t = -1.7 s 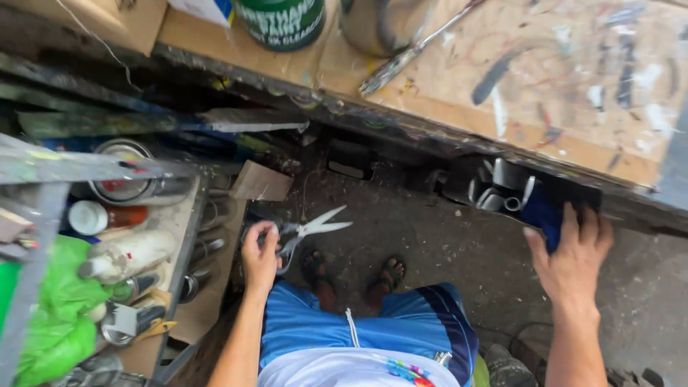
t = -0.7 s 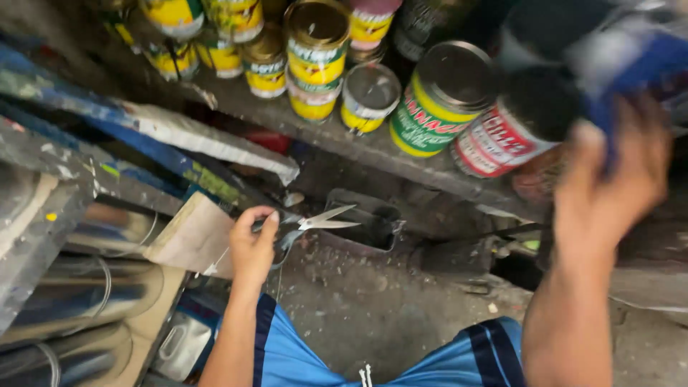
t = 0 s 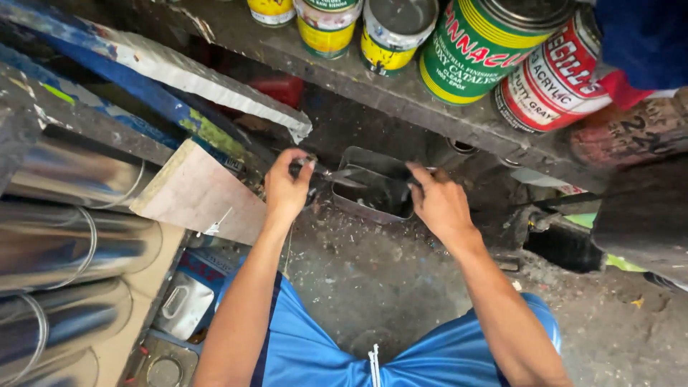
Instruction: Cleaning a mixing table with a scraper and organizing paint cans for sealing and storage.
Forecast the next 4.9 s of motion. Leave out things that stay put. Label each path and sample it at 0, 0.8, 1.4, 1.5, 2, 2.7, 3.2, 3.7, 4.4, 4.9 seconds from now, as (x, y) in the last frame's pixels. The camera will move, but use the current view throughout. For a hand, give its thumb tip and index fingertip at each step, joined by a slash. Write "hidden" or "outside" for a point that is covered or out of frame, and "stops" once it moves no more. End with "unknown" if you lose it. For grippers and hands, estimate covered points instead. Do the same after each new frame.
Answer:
gray-handled scissors: (326, 176) (338, 184) (335, 181) (335, 184) (331, 192) (328, 182) (332, 216) (337, 204) (348, 196) (338, 193)
small dark cleaning brush: (406, 193) (382, 183) (387, 183) (380, 184) (375, 183) (381, 183) (400, 188) (368, 190) (408, 205) (414, 202)
left hand: (312, 166)/(306, 158) (333, 171)/(329, 160) (321, 172)/(319, 161) (321, 173)/(320, 162) (318, 176)/(315, 166) (312, 178)/(309, 168) (330, 223)/(344, 223) (326, 239)/(330, 236) (332, 211)/(344, 196) (324, 208)/(329, 188)
right hand: (412, 190)/(406, 173) (390, 187)/(389, 169) (394, 189)/(393, 173) (387, 191)/(384, 178) (378, 179)/(378, 163) (391, 191)/(392, 173) (401, 184)/(395, 170) (388, 190)/(377, 183) (416, 211)/(420, 185) (583, 118)/(613, 88)

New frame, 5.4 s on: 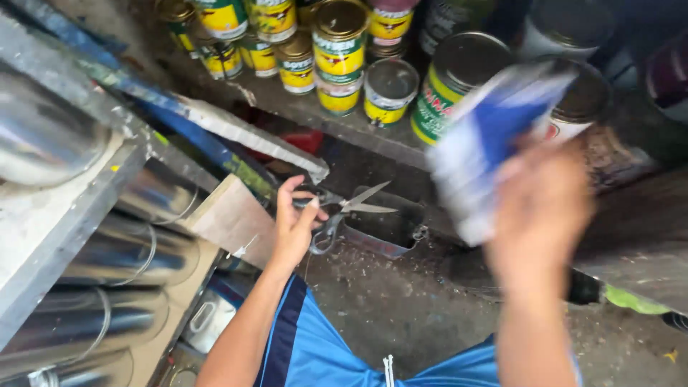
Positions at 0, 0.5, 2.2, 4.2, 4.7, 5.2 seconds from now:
gray-handled scissors: (343, 206) (321, 219) (376, 278) hidden hidden hidden
blue, white and red rag: (497, 140) (342, 217) (465, 153) hidden hidden (549, 75)
left hand: (315, 202)/(303, 180) (312, 205)/(303, 185) (332, 304)/(360, 313) outside unknown
right hand: (500, 164)/(499, 154) (354, 224)/(344, 199) (476, 138)/(472, 138) unknown

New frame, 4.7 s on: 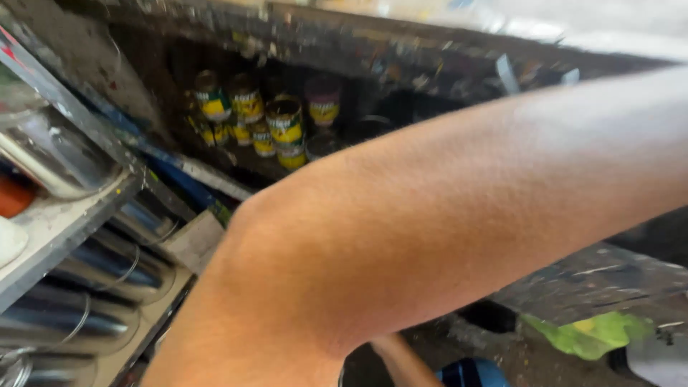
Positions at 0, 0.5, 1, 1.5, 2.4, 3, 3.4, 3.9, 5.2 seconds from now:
metal scraper with yellow-stained tip: hidden hidden (556, 231) (595, 208) hidden outside outside outside outside
right hand: (354, 281)/(375, 248) (396, 153)/(422, 138) (653, 297)/(646, 266) (626, 169)/(635, 159) unknown

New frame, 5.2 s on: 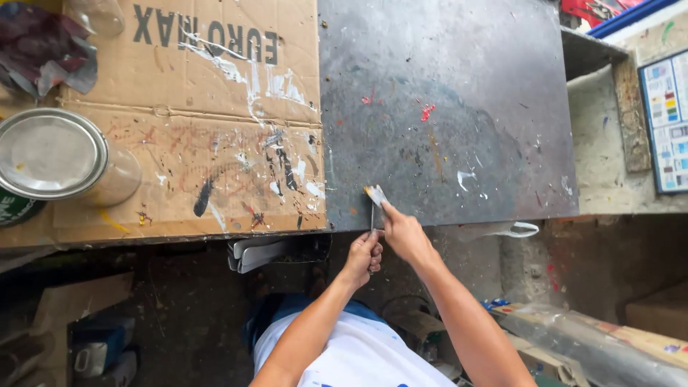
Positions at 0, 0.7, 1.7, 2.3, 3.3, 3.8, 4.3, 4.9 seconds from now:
metal scraper with yellow-stained tip: (386, 209) (388, 225) (398, 231) (401, 223) (410, 184) (386, 221) (422, 196) (407, 217)
thin paint-crusted metal rod: (373, 223) (371, 224) (373, 232) (379, 228) (342, 266) (332, 266) (390, 213) (383, 223)
left hand: (376, 231)/(382, 237) (373, 232)/(380, 238) (372, 228)/(384, 237) (371, 225)/(381, 235) (340, 280)/(349, 279) (331, 277)/(341, 277) (383, 227)/(391, 230) (382, 227)/(390, 233)
right hand: (386, 225)/(380, 209) (389, 234)/(382, 217) (392, 235)/(385, 220) (403, 225)/(387, 213) (415, 196)/(395, 183) (392, 218)/(362, 219) (425, 212)/(413, 194) (412, 223)/(398, 209)

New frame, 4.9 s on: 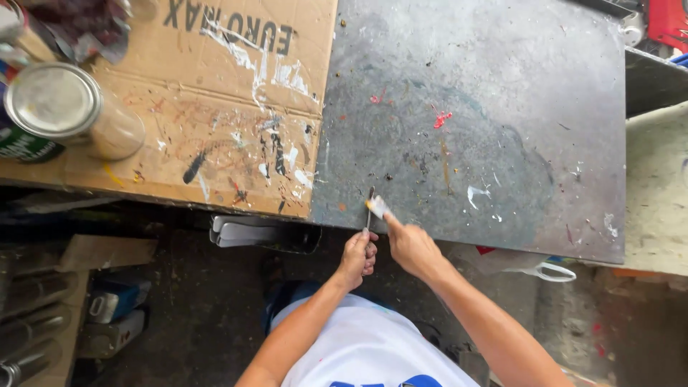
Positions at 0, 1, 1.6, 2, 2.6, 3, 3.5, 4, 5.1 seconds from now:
metal scraper with yellow-stained tip: (391, 220) (389, 222) (389, 215) (391, 204) (383, 210) (384, 213) (385, 209) (386, 226) (383, 214)
left hand: (368, 229)/(377, 236) (375, 232)/(378, 242) (374, 232)/(377, 243) (376, 234)/(381, 241) (374, 233)/(380, 241) (375, 234)/(379, 241) (376, 234)/(380, 245) (375, 233)/(384, 244) (371, 241)/(376, 252)

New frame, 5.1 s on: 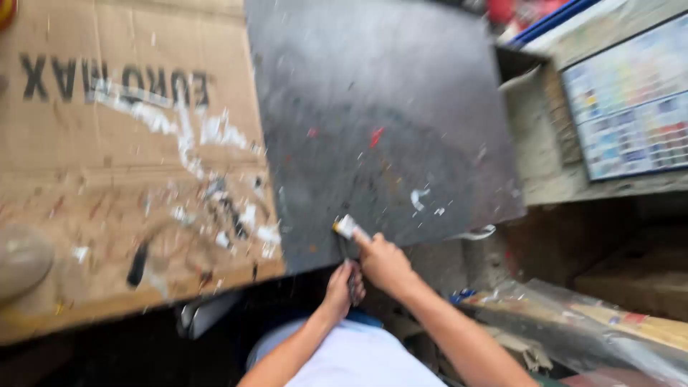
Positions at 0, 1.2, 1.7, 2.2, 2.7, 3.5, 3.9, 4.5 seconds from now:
metal scraper with yellow-stained tip: (360, 238) (363, 246) (367, 253) (367, 247) (366, 246) (370, 246) (364, 230) (368, 253)
left hand: (348, 263)/(356, 272) (357, 258)/(359, 268) (359, 259)/(366, 261) stops
right hand: (365, 256)/(354, 237) (372, 255)/(359, 237) (376, 265)/(359, 246) (375, 255)/(358, 237) (376, 262)/(360, 244) (381, 260)/(364, 242) (375, 241)/(358, 224) (377, 264)/(359, 245)

